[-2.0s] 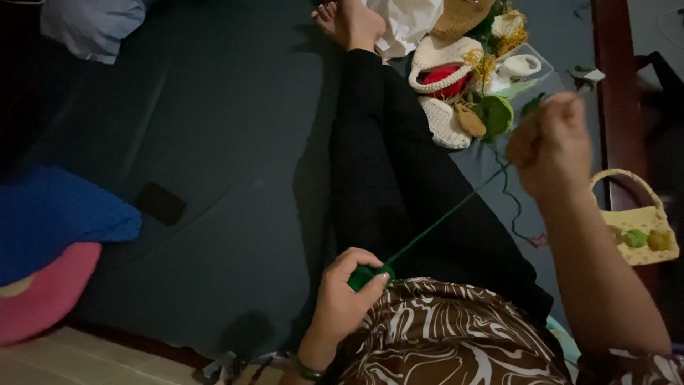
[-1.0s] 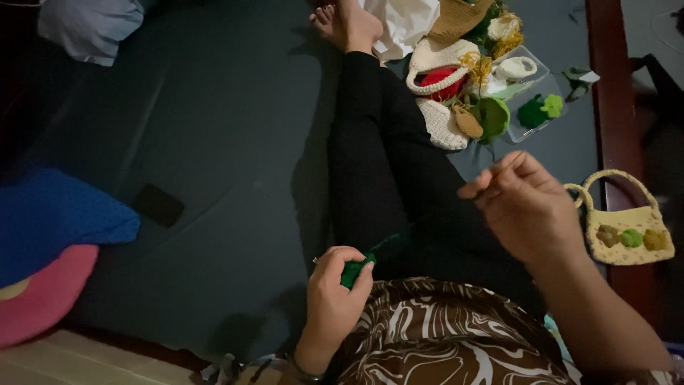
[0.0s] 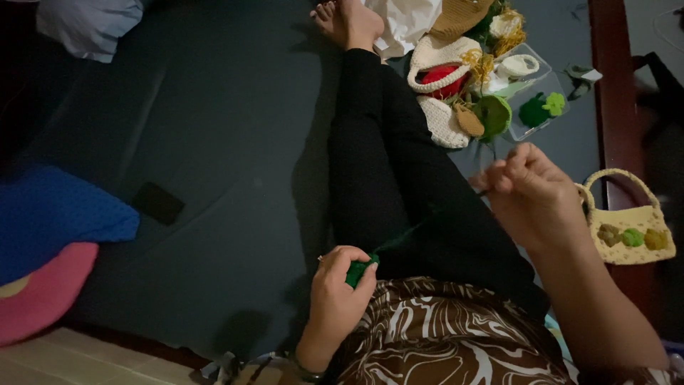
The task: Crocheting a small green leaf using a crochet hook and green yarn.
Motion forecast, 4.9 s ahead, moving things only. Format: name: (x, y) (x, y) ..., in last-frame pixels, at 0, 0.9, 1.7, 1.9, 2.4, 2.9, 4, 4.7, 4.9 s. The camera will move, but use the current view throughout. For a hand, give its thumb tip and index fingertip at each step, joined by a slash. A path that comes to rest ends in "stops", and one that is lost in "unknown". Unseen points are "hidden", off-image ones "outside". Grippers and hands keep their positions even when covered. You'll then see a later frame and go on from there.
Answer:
right hand: (514, 164)/(520, 167) (513, 165)/(518, 159) (401, 268)/(395, 267) (398, 279)/(388, 273) (400, 279)/(385, 270) stops

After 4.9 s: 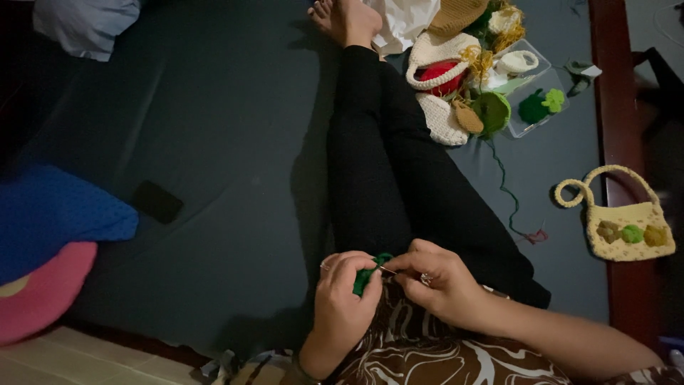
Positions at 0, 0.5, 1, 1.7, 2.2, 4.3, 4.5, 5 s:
small dark green crocheted piece with yarn tail: (367, 275) (374, 270) (372, 274) (374, 275) (377, 266) (363, 272) (356, 272) (363, 276)
left hand: (377, 276)/(371, 264) (378, 270)/(376, 264) (381, 271)/(372, 253) (379, 271)/(376, 265) (378, 269)/(378, 265) (381, 270)/(361, 249) (377, 273)/(349, 245) (384, 281)/(362, 243)
right hand: (404, 280)/(386, 272) (404, 280)/(387, 267) (401, 277)/(389, 268) (401, 275)/(388, 266) (400, 275)/(390, 268) outside/(672, 206) (555, 179)/(539, 186) (387, 281)/(387, 283)

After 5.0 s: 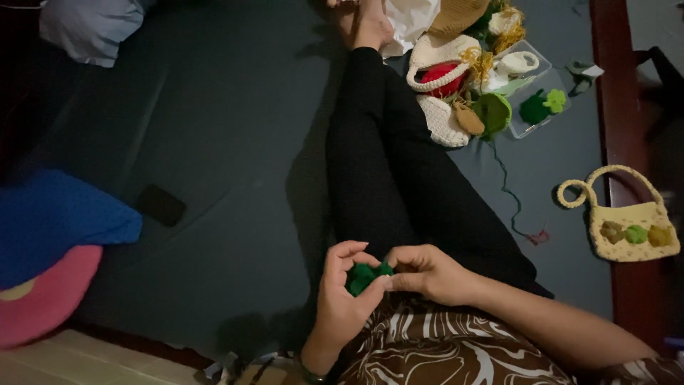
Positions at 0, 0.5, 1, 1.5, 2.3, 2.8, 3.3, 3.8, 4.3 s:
small dark green crocheted piece with yarn tail: (364, 277) (367, 269) (356, 263) (366, 262) (372, 268) (373, 268) (375, 269) stops
left hand: (385, 283)/(363, 245) (378, 275)/(372, 263) (368, 269)/(351, 244) (370, 276)/(370, 256) (373, 278)/(377, 262) (373, 279)/(380, 262) (375, 281)/(382, 262) (375, 278)/(368, 245) (379, 276)/(377, 255)
right hand: (388, 283)/(389, 284) (404, 256)/(394, 252) (412, 259)/(406, 259) (399, 274)/(391, 272) stops

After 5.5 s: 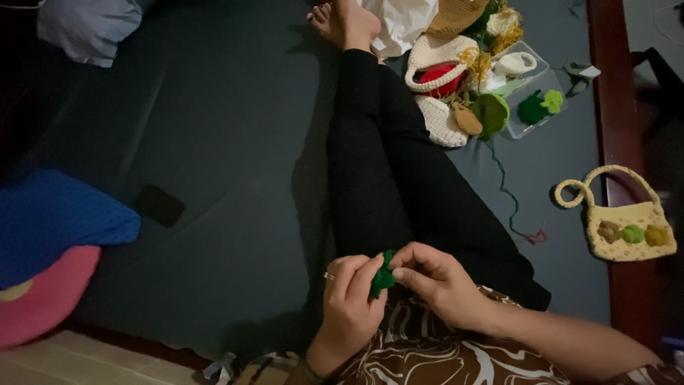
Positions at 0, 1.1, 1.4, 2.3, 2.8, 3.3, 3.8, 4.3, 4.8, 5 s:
small dark green crocheted piece with yarn tail: (383, 274) (386, 289) (387, 299) (385, 295) (373, 274) (369, 273) (372, 273) (367, 271) stops
left hand: (383, 280)/(383, 256) (393, 301)/(396, 287) (396, 312)/(400, 298) (397, 305)/(398, 288) (371, 286)/(374, 270) (369, 278)/(366, 262) (373, 275)/(367, 262) stops
right hand: (399, 274)/(392, 273) (432, 152)/(430, 161) (447, 132)/(450, 142) (448, 145)/(451, 150) (426, 195)/(422, 194) (399, 282)/(388, 280) (397, 277)/(381, 269) stops

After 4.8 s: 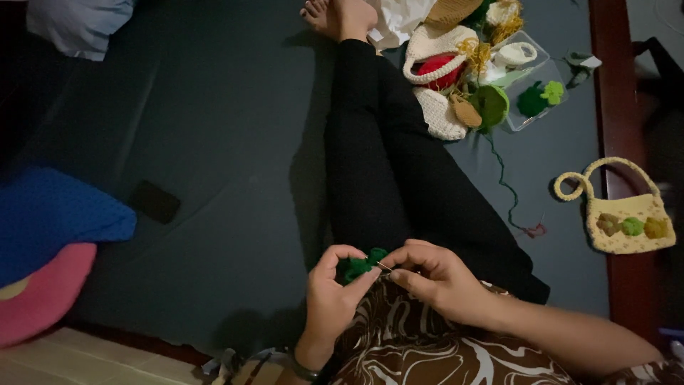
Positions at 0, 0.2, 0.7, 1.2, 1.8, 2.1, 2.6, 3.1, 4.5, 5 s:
small dark green crocheted piece with yarn tail: (362, 266) (363, 271) (370, 274) (377, 275) (375, 274) (376, 274) (377, 274) (378, 274) (380, 282) (380, 295)
left hand: (375, 274)/(364, 260) (375, 276)/(365, 261) (376, 279)/(368, 262) (379, 276)/(373, 263) (376, 275)/(371, 259) (368, 277)/(373, 263) (368, 276)/(375, 263) (372, 278)/(376, 264) (391, 298)/(391, 289) (390, 308)/(394, 298)
right hand: (397, 275)/(383, 271) (398, 275)/(383, 270) (398, 276)/(384, 270) (396, 274)/(385, 270) (397, 274)/(384, 269) (397, 273)/(384, 270) (396, 273)/(384, 270) (396, 272)/(384, 270) (430, 128)/(431, 136) (460, 115)/(464, 120)

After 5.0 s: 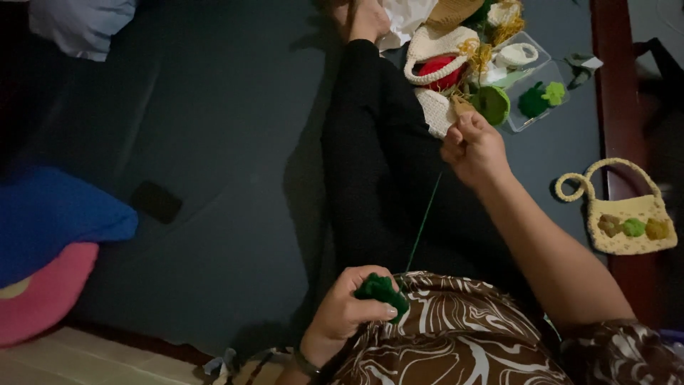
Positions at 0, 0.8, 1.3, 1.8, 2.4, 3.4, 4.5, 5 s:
small dark green crocheted piece with yarn tail: (382, 295) (364, 275) (366, 274) (366, 265) (368, 262) (376, 267) (376, 258) (360, 262)
left hand: (391, 309)/(395, 299) (379, 279)/(370, 265) (377, 278)/(369, 264) (378, 272)/(368, 261) (387, 273)/(375, 263) (372, 270)/(375, 260) (380, 267)/(373, 251) (369, 264)/(361, 250)
right hand: (463, 116)/(467, 121) (415, 193)/(409, 189) (391, 269)/(383, 263) (396, 247)/(390, 250) (391, 254)/(389, 260) (395, 256)/(391, 255) (396, 254)/(389, 251) (419, 218)/(406, 222)

